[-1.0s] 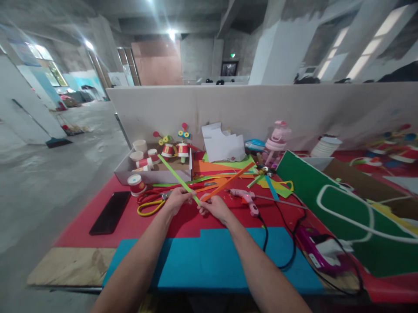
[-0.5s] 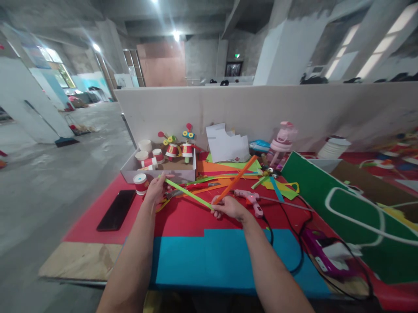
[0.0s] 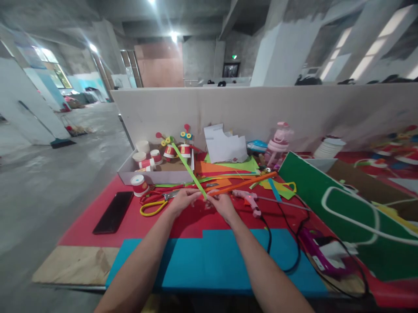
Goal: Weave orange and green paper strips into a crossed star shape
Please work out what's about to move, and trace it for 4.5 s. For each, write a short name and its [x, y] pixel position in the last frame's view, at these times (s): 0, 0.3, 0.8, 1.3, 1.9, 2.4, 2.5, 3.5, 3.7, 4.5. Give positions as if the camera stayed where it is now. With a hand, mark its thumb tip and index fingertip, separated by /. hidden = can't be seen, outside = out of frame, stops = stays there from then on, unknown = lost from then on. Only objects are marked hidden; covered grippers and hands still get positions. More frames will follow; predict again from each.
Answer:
green paper strip: [189, 170] [182, 182] [185, 195] [187, 194] [200, 171] [198, 174] [198, 174] [198, 173] [198, 173] [207, 173]
orange paper strip: [242, 183] [234, 182] [229, 182] [236, 182] [242, 192] [238, 188] [236, 185] [174, 212] [174, 205] [172, 192]
left hand: [200, 192]/[201, 197] [195, 188]/[191, 198] [167, 176]/[168, 177] [161, 173]/[163, 174] [200, 192]/[201, 192] [204, 195]/[202, 197] stops
right hand: [205, 195]/[206, 198] [202, 200]/[204, 205] [205, 209]/[207, 211] [212, 208]/[214, 209] [206, 192]/[206, 194] stops

